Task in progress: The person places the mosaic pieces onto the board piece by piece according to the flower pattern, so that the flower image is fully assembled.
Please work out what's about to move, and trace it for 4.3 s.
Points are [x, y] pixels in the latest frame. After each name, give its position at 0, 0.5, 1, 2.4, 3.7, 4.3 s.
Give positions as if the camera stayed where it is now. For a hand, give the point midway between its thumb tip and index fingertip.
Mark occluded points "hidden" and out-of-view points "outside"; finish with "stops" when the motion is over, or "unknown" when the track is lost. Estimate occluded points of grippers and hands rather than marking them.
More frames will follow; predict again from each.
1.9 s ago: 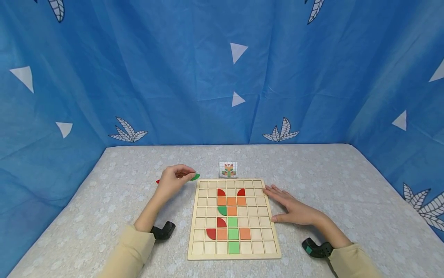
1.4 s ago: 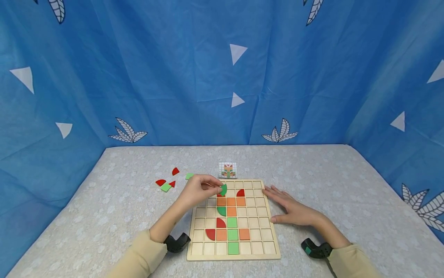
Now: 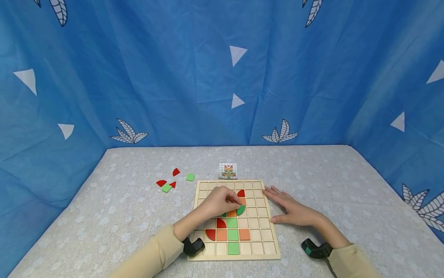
left hand: [240, 209] [239, 209] [241, 212] [242, 216] [199, 181] [161, 177]

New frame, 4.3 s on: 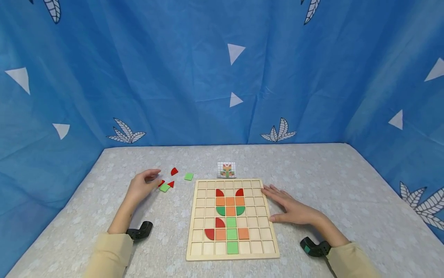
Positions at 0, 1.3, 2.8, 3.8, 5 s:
red quarter-circle mosaic piece: [161, 183] [159, 184] [188, 176] [240, 210] [240, 212]
left hand: [159, 177] [157, 186] [186, 178] [241, 214] [242, 217]

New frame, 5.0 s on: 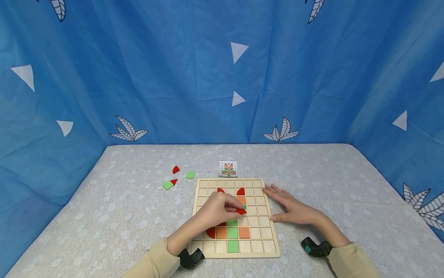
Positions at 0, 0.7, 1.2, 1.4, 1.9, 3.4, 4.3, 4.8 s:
red quarter-circle mosaic piece: [241, 211] [244, 217] [241, 211] [241, 210] [244, 217] [245, 222] stops
left hand: [243, 216] [246, 221] [242, 214] [240, 212] [245, 220] [246, 228] [245, 217] [196, 177]

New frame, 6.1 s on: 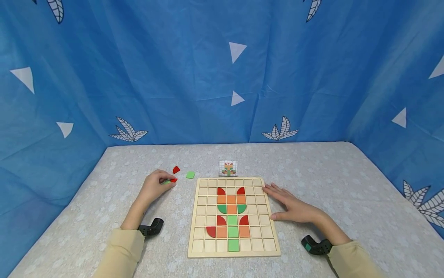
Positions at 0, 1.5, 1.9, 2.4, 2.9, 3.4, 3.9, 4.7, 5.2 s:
red triangle mosaic piece: [174, 181] [182, 176] [201, 176] [225, 182] [229, 188] stops
left hand: [172, 183] [179, 176] [199, 176] [222, 182] [227, 187] stops

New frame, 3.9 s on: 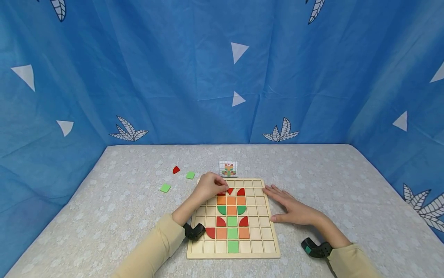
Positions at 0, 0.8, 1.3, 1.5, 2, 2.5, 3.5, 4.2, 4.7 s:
left hand: [228, 190] [229, 188] [230, 187] [229, 186] [212, 170] [179, 160] [175, 169] [176, 170] [180, 166]

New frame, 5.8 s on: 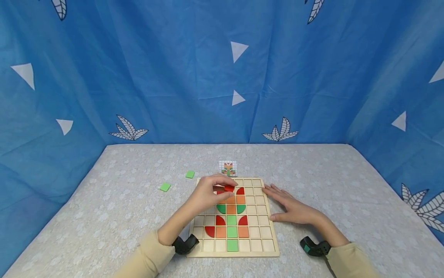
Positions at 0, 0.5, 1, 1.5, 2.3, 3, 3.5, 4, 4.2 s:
red quarter-circle mosaic piece: [230, 188] [244, 199] [253, 217] [252, 222] [256, 229] [255, 227] [256, 228] stops
left hand: [235, 192] [246, 201] [254, 216] [254, 220] [256, 229] [257, 227] [259, 225] [259, 227] [259, 229]

